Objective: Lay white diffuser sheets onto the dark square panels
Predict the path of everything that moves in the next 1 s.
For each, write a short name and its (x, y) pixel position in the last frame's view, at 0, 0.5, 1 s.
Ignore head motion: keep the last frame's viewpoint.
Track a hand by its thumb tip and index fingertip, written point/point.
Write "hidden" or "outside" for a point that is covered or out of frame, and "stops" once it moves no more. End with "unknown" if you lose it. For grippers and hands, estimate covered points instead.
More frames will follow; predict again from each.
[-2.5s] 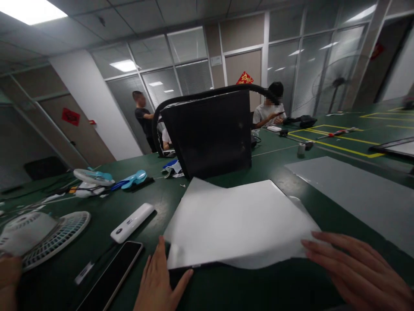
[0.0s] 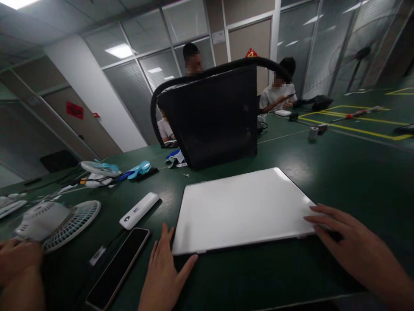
left hand: (189, 252)/(172, 230) (190, 253)/(179, 235) (190, 254)/(179, 236)
right hand: (317, 226)/(306, 220) (312, 231)/(305, 222) (308, 230)/(302, 215)

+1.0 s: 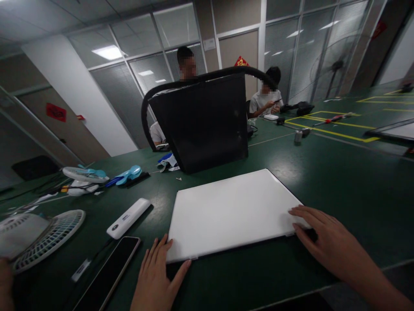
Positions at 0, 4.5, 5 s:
dark rectangular panel: (233, 214) (236, 223) (231, 219)
left hand: (183, 260)/(172, 242) (203, 270)/(202, 240) (206, 264)/(201, 242)

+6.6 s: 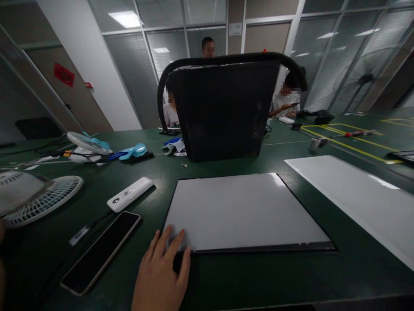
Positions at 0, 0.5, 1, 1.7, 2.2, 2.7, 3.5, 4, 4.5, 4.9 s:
opaque white sheet: hidden hidden hidden hidden hidden (379, 205) (379, 205) (334, 207) (298, 209) (235, 222)
translucent diffuser sheet: hidden hidden (379, 200) (379, 200) hidden hidden (251, 213) (237, 221) (237, 221) hidden
translucent diffuser sheet: (359, 197) (305, 197) (263, 196) (236, 212) (238, 211) (238, 211) hidden hidden hidden hidden
left hand: (185, 249)/(182, 231) (186, 250)/(182, 235) (183, 246)/(163, 222) (185, 248)/(179, 233) (185, 249)/(178, 231) (181, 246)/(166, 224) (178, 254)/(180, 237) (182, 251)/(185, 238) (180, 249)/(171, 225) (181, 249)/(176, 228)

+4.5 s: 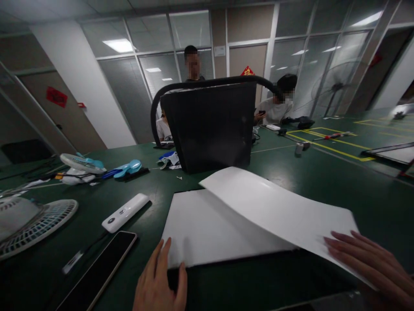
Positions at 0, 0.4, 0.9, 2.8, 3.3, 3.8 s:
opaque white sheet: (285, 212) (229, 230) (232, 220) stops
left hand: (179, 263)/(168, 240) (179, 264)/(174, 243) (178, 269)/(177, 253) unknown
right hand: (338, 264)/(324, 245) (314, 244)/(302, 230) (314, 244)/(302, 230) (310, 238)/(301, 226) stops

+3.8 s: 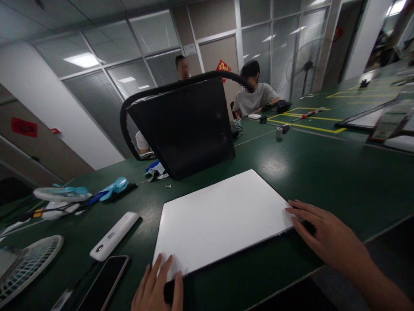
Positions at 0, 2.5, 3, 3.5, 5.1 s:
dark rectangular panel: (219, 220) (266, 244) (293, 227) (283, 215) (234, 220)
opaque white sheet: (219, 219) (269, 242) (311, 217) hidden hidden
left hand: (174, 278)/(171, 259) (200, 250)/(185, 230) (245, 203)/(236, 197) (253, 187)/(247, 186) (195, 279)/(198, 247)

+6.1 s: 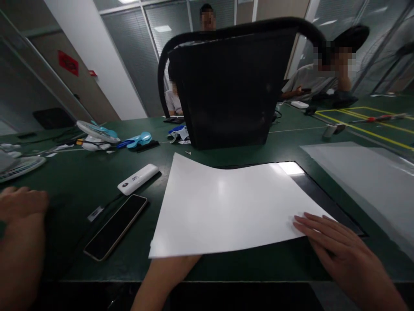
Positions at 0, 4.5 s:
opaque white sheet: (233, 209) (239, 200)
translucent diffuser sheet: (369, 186) (344, 186)
left hand: (204, 238)/(195, 209) (190, 224)/(185, 207)
right hand: (308, 241)/(292, 224) (345, 255)/(331, 245)

